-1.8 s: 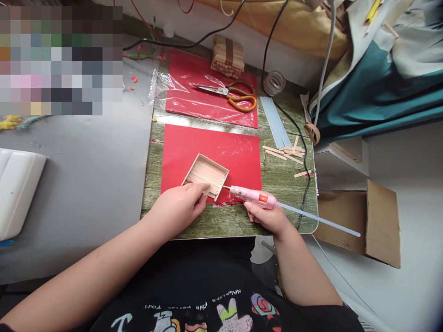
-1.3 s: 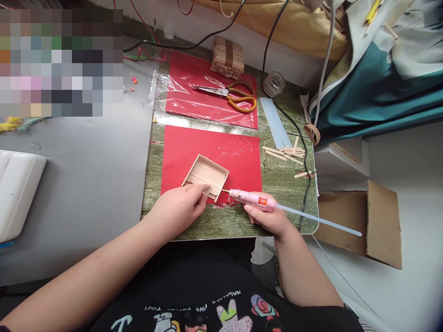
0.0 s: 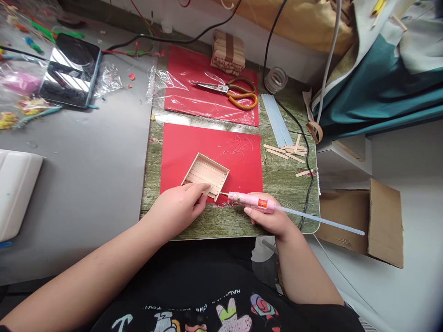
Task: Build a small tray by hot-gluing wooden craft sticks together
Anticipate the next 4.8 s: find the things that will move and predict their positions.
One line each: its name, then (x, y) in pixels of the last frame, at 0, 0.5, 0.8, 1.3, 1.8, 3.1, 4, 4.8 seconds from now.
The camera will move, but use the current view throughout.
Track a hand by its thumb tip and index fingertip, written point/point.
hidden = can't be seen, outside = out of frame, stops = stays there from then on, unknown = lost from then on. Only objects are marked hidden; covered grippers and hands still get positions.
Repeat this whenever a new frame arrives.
pink hot glue gun: (254, 200) (254, 200) (254, 197) (253, 200) (253, 201) (251, 204) (268, 169) (270, 159)
left hand: (203, 197)/(207, 188) (202, 197)/(206, 189) (202, 197)/(207, 189) (203, 197)/(207, 189) (203, 196)/(206, 188) (203, 196)/(207, 189) (203, 197)/(206, 188) (209, 199)/(201, 202)
right hand: (243, 210)/(237, 203) (243, 209)/(236, 204) (243, 207)/(237, 200) (243, 210)/(234, 201) (243, 211)/(233, 202) (242, 214)/(238, 211) (258, 177)/(251, 166) (270, 161)/(267, 161)

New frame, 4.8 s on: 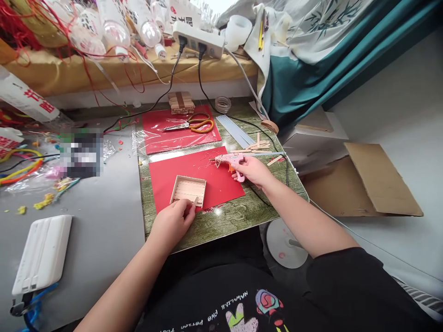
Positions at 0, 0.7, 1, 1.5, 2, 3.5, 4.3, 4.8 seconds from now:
short wooden craft stick: (195, 201) (201, 205) (210, 209) (209, 200) (205, 194) stops
left hand: (194, 208)/(190, 212) (197, 215)/(192, 220) (208, 215)/(201, 224) (205, 221)/(207, 212) (199, 214)/(204, 211) (200, 210)/(203, 208) (203, 211)/(199, 209) (203, 213)/(197, 202)
right hand: (230, 163)/(232, 164) (231, 187)/(228, 184) (212, 208)/(213, 204) (209, 188)/(210, 189) (210, 185)/(204, 182) (209, 182)/(205, 180) (213, 180)/(207, 180) (213, 183)/(209, 185)

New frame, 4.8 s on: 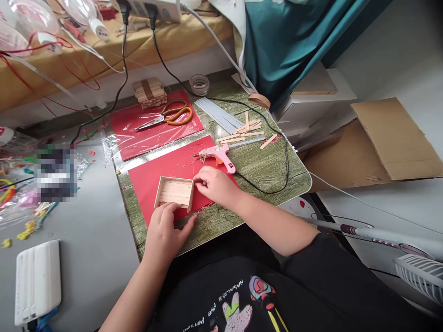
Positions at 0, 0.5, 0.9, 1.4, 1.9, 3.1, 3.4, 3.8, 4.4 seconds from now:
short wooden craft stick: (191, 196) (185, 202) stops
left hand: (192, 216)/(182, 207) (177, 219)/(172, 220) (174, 220)/(172, 224) (174, 219)/(174, 221) (174, 219)/(174, 221) (174, 219)/(173, 222) (174, 219)/(173, 223) (173, 219)/(172, 223) (174, 218)/(173, 216)
right hand: (199, 182)/(194, 185) (197, 190)/(198, 193) (197, 191)/(201, 192) (197, 189)/(194, 192) (197, 188)/(195, 192) (193, 190)/(196, 195) stops

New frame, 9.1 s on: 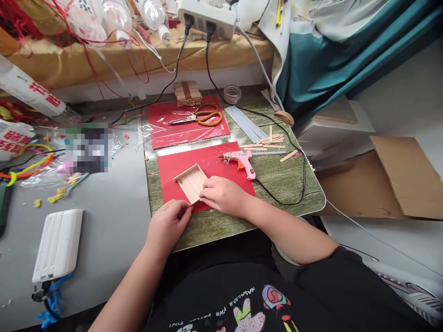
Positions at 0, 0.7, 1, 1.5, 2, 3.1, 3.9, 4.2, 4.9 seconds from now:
right hand: (201, 198)/(204, 200) (199, 196)/(202, 198) (213, 191)/(210, 188) (216, 189)/(213, 189) (215, 190)/(214, 191) stops

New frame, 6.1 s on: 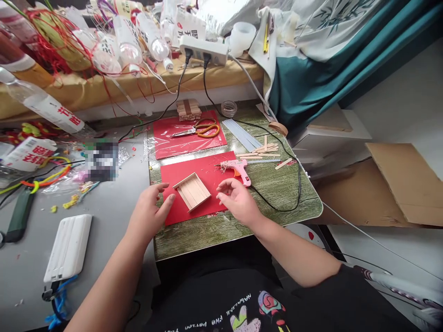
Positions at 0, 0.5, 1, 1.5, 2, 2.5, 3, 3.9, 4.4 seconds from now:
short wooden craft stick: (200, 204) (207, 191) (202, 183) (200, 180) (201, 183) (200, 183) (202, 185) (200, 185) (199, 192)
wooden craft stick: hidden hidden hidden hidden hidden hidden hidden (241, 155) (178, 181)
left hand: (173, 196)/(169, 187) (178, 197)/(178, 192) (171, 183)/(172, 179) (171, 185)/(175, 179) (173, 190)/(177, 181) (171, 187)/(174, 181) (173, 187)/(176, 181) (172, 187)/(175, 183) (169, 184)/(173, 180)
right hand: (218, 196)/(219, 190) (209, 197)/(214, 178) (203, 192)/(204, 175) (199, 186)/(198, 167) (203, 197)/(203, 176) (201, 199)/(199, 178) (253, 152)/(249, 150) (246, 150)/(246, 153) (189, 180)/(183, 183)

